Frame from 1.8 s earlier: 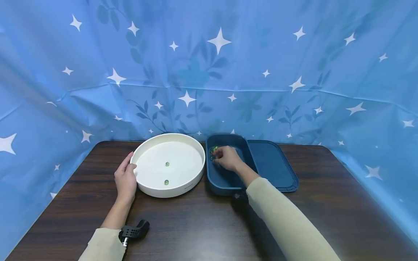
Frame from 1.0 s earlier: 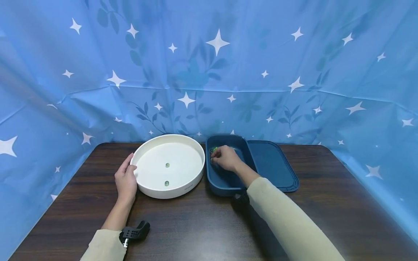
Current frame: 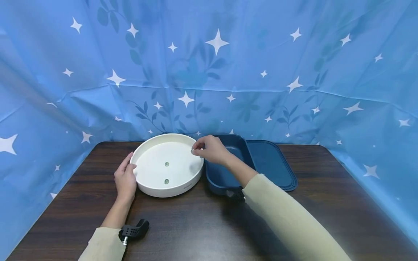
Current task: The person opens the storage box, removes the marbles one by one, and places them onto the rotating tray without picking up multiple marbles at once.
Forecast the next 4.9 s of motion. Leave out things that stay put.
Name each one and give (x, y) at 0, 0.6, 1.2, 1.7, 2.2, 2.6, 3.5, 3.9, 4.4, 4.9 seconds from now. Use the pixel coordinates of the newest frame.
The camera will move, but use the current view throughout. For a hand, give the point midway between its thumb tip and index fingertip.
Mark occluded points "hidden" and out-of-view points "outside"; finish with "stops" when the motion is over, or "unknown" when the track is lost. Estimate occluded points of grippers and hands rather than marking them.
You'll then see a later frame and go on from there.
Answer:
green glass marble: (193, 152) (176, 158) (174, 162) (167, 168) stops
right hand: (195, 153) (179, 158) (177, 165) (180, 152) (209, 138) (216, 147) (213, 156) (215, 154) (211, 143) (186, 146)

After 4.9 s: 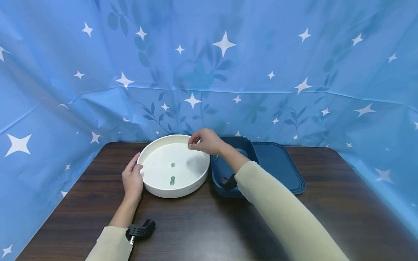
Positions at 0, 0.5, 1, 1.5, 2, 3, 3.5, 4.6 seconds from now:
brownish glass marble: (189, 146) (180, 159) (178, 162) (173, 159) stops
right hand: (192, 147) (183, 160) (183, 164) (191, 148) (214, 142) (219, 156) (220, 157) (202, 147)

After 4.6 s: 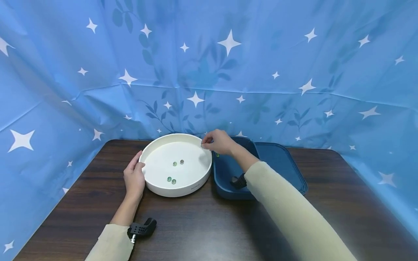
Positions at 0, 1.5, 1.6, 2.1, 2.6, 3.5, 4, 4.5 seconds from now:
clear greenish glass marble: (202, 146) (180, 164) stops
yellow-green glass marble: hidden hidden hidden hidden hidden hidden (203, 145) (187, 154)
right hand: (205, 147) (183, 162) (186, 156) (216, 143) (221, 152) (218, 149) (205, 145) (189, 154)

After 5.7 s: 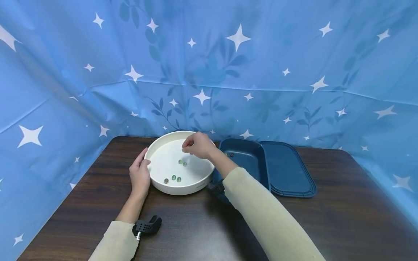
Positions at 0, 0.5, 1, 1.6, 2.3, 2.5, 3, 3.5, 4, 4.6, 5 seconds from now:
yellow-green glass marble: (183, 150) (186, 154) (188, 156) (194, 164) stops
reddish-brown glass marble: hidden hidden hidden hidden hidden hidden hidden hidden (227, 157) (230, 149) (227, 146)
right hand: (186, 151) (190, 156) (190, 159) (194, 147) (228, 140) (232, 145) (231, 151) (230, 157) (230, 158) (233, 151) (230, 147)

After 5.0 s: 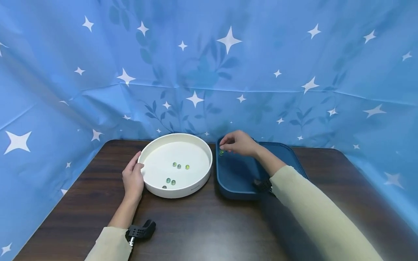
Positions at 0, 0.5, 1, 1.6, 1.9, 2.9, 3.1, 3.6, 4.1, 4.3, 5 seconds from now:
reddish-brown glass marble: (221, 147) (208, 147) (188, 154) (183, 160) (183, 161) (182, 165) stops
right hand: (223, 148) (210, 148) (191, 155) (186, 161) (186, 163) (204, 143) (215, 142) (224, 149) (224, 155) (224, 153) (214, 139)

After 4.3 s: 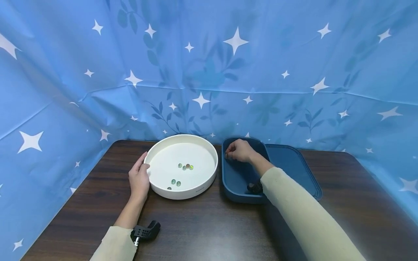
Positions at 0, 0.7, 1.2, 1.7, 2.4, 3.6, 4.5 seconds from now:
light green glass marble: hidden (219, 142) (196, 148) (185, 158) (185, 163) stops
right hand: (230, 155) (220, 141) (198, 148) (188, 159) (187, 163) (231, 146) (232, 154)

